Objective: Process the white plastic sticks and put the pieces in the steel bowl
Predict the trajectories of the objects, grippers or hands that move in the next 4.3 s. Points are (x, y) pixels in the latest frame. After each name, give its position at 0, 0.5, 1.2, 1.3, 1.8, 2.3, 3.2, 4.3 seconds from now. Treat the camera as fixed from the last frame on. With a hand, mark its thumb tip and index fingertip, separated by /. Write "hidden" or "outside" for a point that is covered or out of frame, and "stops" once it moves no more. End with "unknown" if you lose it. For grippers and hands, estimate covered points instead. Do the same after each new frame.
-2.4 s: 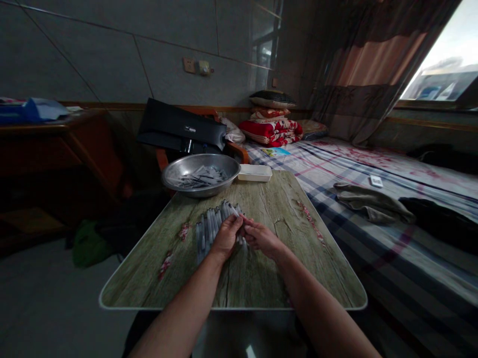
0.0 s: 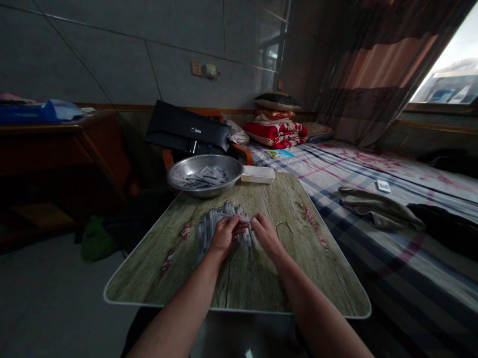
left hand: (239, 215)/(241, 218) (241, 216)/(242, 219) (240, 215)/(240, 218) (240, 215)/(241, 217) (241, 215)/(241, 218) (240, 215)/(241, 218) (239, 215)/(239, 217) (230, 212)/(232, 214)

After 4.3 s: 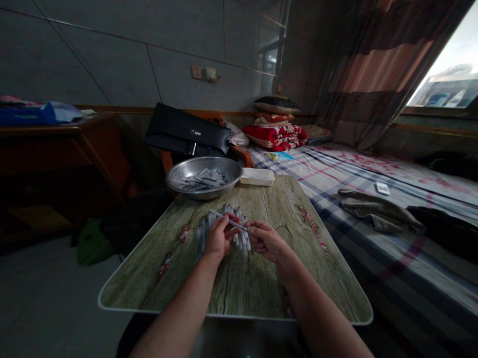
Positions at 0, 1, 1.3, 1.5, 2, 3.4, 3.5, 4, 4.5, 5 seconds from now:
white plastic stick: (232, 222) (242, 233) (238, 235) (233, 237) (241, 234) hidden hidden hidden hidden hidden
white plastic stick: hidden hidden hidden hidden hidden hidden hidden (249, 228) (251, 228) (237, 219)
left hand: (229, 214)/(231, 216) (246, 222)/(249, 223) (237, 221)/(241, 219) (236, 225)/(240, 220) (242, 225)/(247, 222) (207, 161)/(212, 162) (204, 157)/(210, 160) (238, 218)/(237, 218) (241, 225)/(240, 228) (243, 221)/(246, 224)
right hand: (249, 231)/(248, 228) (241, 237)/(239, 226) (257, 231)/(254, 224) (262, 230)/(260, 222) (246, 232)/(238, 221) (260, 220)/(257, 213) (261, 221)/(258, 213) (256, 235)/(255, 235) (257, 236)/(257, 238) (242, 234)/(243, 237)

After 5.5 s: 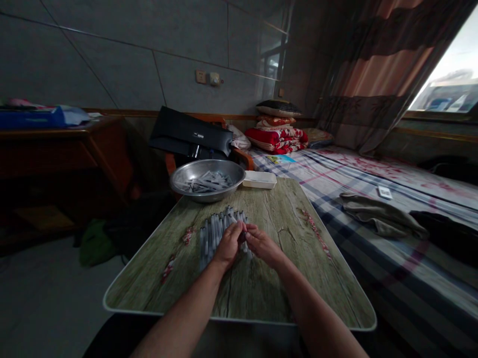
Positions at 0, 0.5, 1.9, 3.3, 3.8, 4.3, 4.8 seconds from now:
white plastic stick: (243, 225) (242, 233) (237, 244) (241, 226) stops
right hand: (243, 233)/(240, 235) (242, 238)/(239, 243) (258, 230)/(255, 226) (254, 225)/(259, 234) (252, 226)/(257, 233) stops

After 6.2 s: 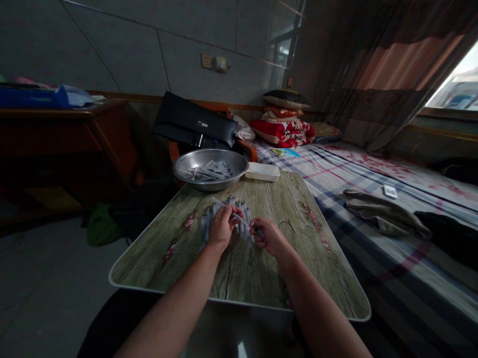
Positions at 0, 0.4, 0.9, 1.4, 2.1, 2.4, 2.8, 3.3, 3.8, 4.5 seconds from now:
white plastic stick: (233, 213) (233, 216) (246, 223) (252, 222) (249, 221) (238, 227) (230, 194) hidden hidden hidden
left hand: (231, 205)/(234, 212) (217, 202)/(221, 205) (243, 211)/(243, 213) (248, 221)/(249, 218) (250, 220)/(253, 217) (240, 215)/(241, 212) (229, 184)/(228, 181) (245, 191)/(237, 186) unknown
right hand: (254, 223)/(252, 224) (259, 227)/(264, 229) (248, 223)/(252, 226) (263, 222)/(262, 213) (258, 219)/(254, 214) (262, 221)/(259, 216) (258, 231)/(255, 227) (260, 228)/(257, 225) (252, 224)/(246, 218) (248, 222)/(250, 228)

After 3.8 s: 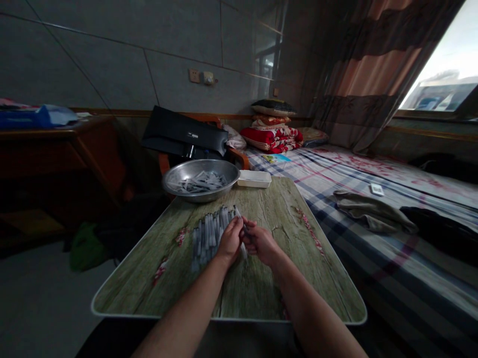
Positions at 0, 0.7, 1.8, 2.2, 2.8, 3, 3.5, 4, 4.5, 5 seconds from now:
white plastic stick: (240, 219) (240, 226) (234, 242) (235, 221) (239, 222) (239, 222) (238, 221) (237, 221) (236, 222) (231, 221)
right hand: (244, 233)/(238, 228) (240, 231)/(242, 237) (256, 216)/(257, 230) (256, 216)/(259, 231) (253, 219)/(254, 231) (248, 224)/(252, 228) (250, 222)/(252, 226) (252, 219)/(251, 231) (249, 222)/(248, 230) (244, 231)/(246, 235)

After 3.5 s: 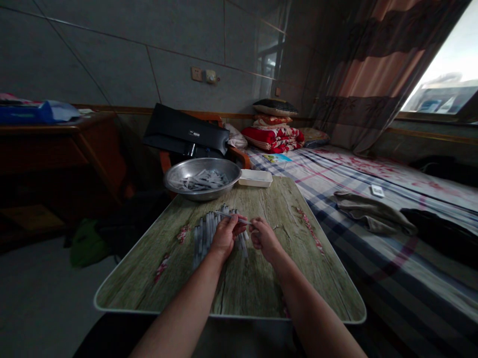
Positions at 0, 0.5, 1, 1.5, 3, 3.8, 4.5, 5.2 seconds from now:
white plastic stick: (239, 220) (239, 220) (237, 221) (232, 220) (247, 238) (241, 237) hidden hidden
left hand: (238, 215)/(240, 218) (239, 215)/(241, 218) (238, 214)/(240, 219) (229, 212)/(231, 213) (248, 227)/(252, 226) (236, 223)/(236, 219) (201, 159)/(210, 163) (248, 219)/(248, 218)
right hand: (252, 221)/(253, 225) (253, 217)/(252, 230) (250, 220)/(249, 229) (246, 230)/(247, 233) (252, 223)/(248, 224) (260, 221)/(254, 221) (254, 236)/(249, 236) (250, 237)/(244, 234)

